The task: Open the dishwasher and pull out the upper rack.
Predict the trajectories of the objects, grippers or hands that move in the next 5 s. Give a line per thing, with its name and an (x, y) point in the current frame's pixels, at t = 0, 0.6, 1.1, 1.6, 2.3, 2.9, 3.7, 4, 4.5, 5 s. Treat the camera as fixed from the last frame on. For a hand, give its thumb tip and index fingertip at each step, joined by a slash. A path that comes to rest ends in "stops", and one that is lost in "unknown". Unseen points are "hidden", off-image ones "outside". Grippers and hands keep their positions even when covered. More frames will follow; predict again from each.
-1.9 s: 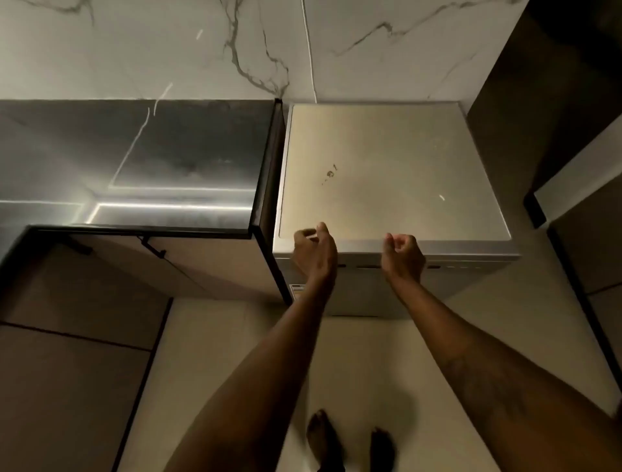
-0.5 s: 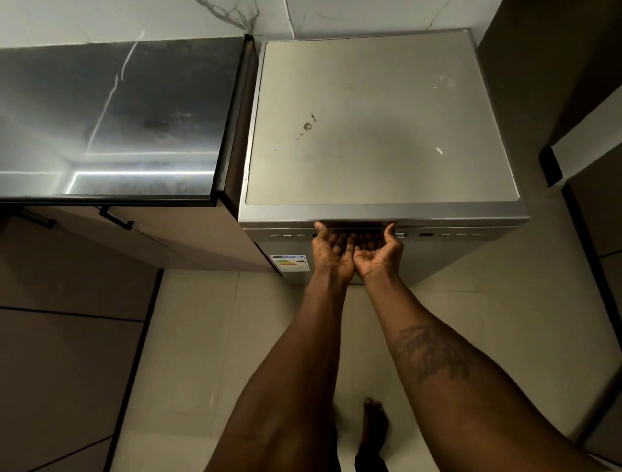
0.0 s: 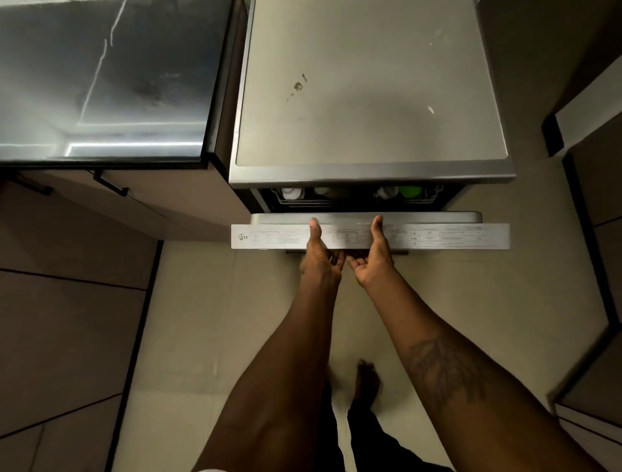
silver dishwasher door: (369, 234) (367, 284) (359, 304) (354, 331) (349, 325) (349, 324) (352, 330) stops
upper wire dish rack: (355, 195) (355, 195) (355, 195) (355, 195) (355, 195) (355, 195) (355, 195) (355, 195) (360, 193) (357, 216)
left hand: (321, 216)/(329, 237) (328, 293)/(331, 269) (327, 328)/(331, 316) (331, 395)/(329, 392) (328, 392)/(329, 391) (330, 398)/(329, 393) (336, 298)/(332, 294) (341, 234)/(346, 218) (343, 212)/(345, 208) (334, 265)/(339, 261)
right hand: (374, 214)/(365, 239) (371, 281)/(381, 266) (366, 324)/(372, 324) (359, 394)/(367, 391) (360, 398)/(359, 385) (359, 399)/(360, 397) (358, 303)/(359, 305) (361, 237)/(357, 220) (361, 213)/(364, 210) (365, 256)/(368, 253)

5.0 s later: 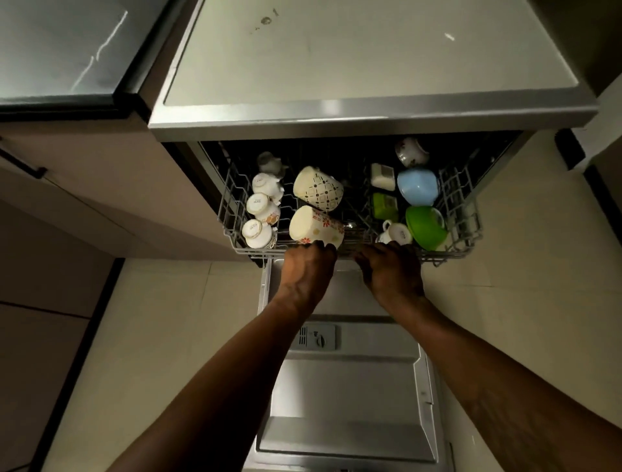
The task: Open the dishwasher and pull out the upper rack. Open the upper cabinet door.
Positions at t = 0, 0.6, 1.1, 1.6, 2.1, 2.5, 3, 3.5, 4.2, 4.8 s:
upper wire dish rack: (348, 202) (350, 227) (353, 242) (354, 263) (356, 267) (357, 261) stops
left hand: (314, 268)/(321, 263) (319, 296)/(325, 295) (324, 339)/(330, 333) (327, 387)/(330, 379) (327, 371)/(333, 366) (289, 353)/(275, 344) outside outside unknown
right hand: (360, 257)/(364, 254) (358, 286)/(366, 282) (361, 323)/(368, 319) (364, 366)/(373, 363) (365, 376)/(378, 382) (361, 346)/(369, 352) (28, 341)/(79, 317) outside unknown

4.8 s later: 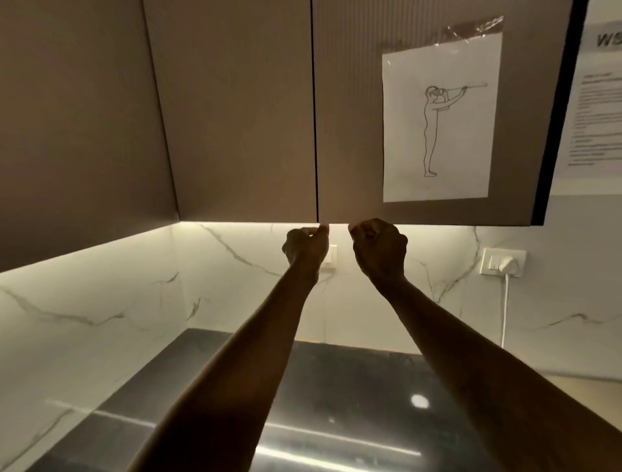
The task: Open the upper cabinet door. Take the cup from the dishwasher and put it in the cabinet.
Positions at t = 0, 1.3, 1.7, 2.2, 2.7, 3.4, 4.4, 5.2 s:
brown cabinet door with taped drawing: (437, 112) (437, 100) (459, 93) (537, 51) outside outside hidden hidden
left hand: (326, 222)/(328, 238) (317, 212)/(323, 213) (345, 227)/(356, 224) (499, 265)/(489, 248) outside outside outside outside
right hand: (355, 225)/(356, 234) (379, 222)/(379, 224) (415, 251)/(450, 244) (461, 297)/(515, 244) outside outside outside outside

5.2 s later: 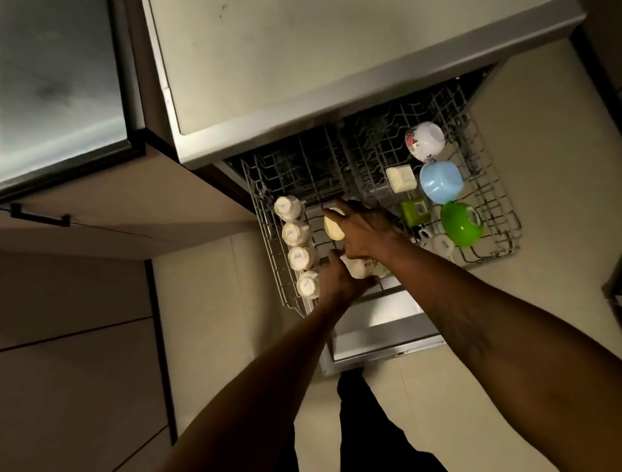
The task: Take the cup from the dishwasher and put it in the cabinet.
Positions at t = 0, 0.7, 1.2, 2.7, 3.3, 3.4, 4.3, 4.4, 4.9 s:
cream mug with red flowers: (363, 266) (353, 265) (273, 311) hidden hidden hidden hidden hidden hidden
cream mug with dark lattice pattern: (343, 224) (349, 218) (329, 261) hidden hidden hidden hidden hidden hidden
left hand: (379, 279)/(340, 256) (371, 276)/(334, 256) (292, 329)/(260, 277) unknown
right hand: (341, 252)/(325, 208) (347, 240)/(343, 196) (317, 290)/(324, 229) unknown

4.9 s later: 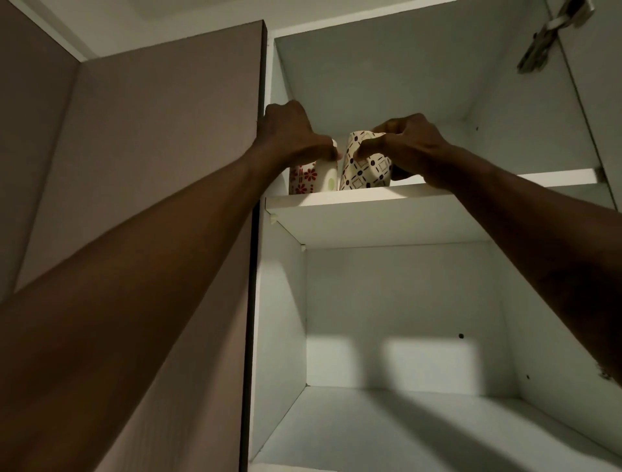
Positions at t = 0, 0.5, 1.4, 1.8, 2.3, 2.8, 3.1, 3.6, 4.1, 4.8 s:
cream mug with dark lattice pattern: (366, 163) (364, 165) (351, 177) stops
left hand: (340, 145)/(304, 140) (351, 154)/(302, 151) (321, 183)/(289, 155) (321, 362)/(296, 316) outside unknown
right hand: (358, 153)/(366, 145) (350, 163)/(365, 158) (351, 189)/(369, 170) (342, 380)/(366, 338) outside unknown

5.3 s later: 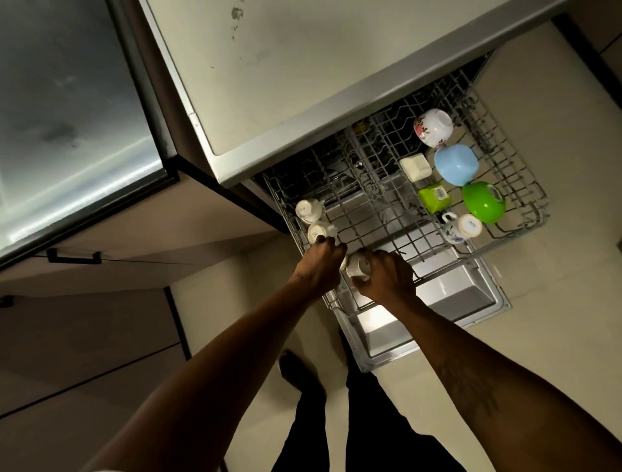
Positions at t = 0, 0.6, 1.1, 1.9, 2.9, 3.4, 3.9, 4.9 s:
small white teacup with patterned rim: (359, 266) (325, 245) outside hidden hidden hidden hidden hidden
small white teacup with orange markings: (339, 259) (268, 252) outside hidden hidden hidden hidden hidden
left hand: (334, 270)/(338, 251) (270, 270)/(264, 237) outside unknown
right hand: (352, 282)/(361, 256) (321, 269)/(328, 215) outside unknown

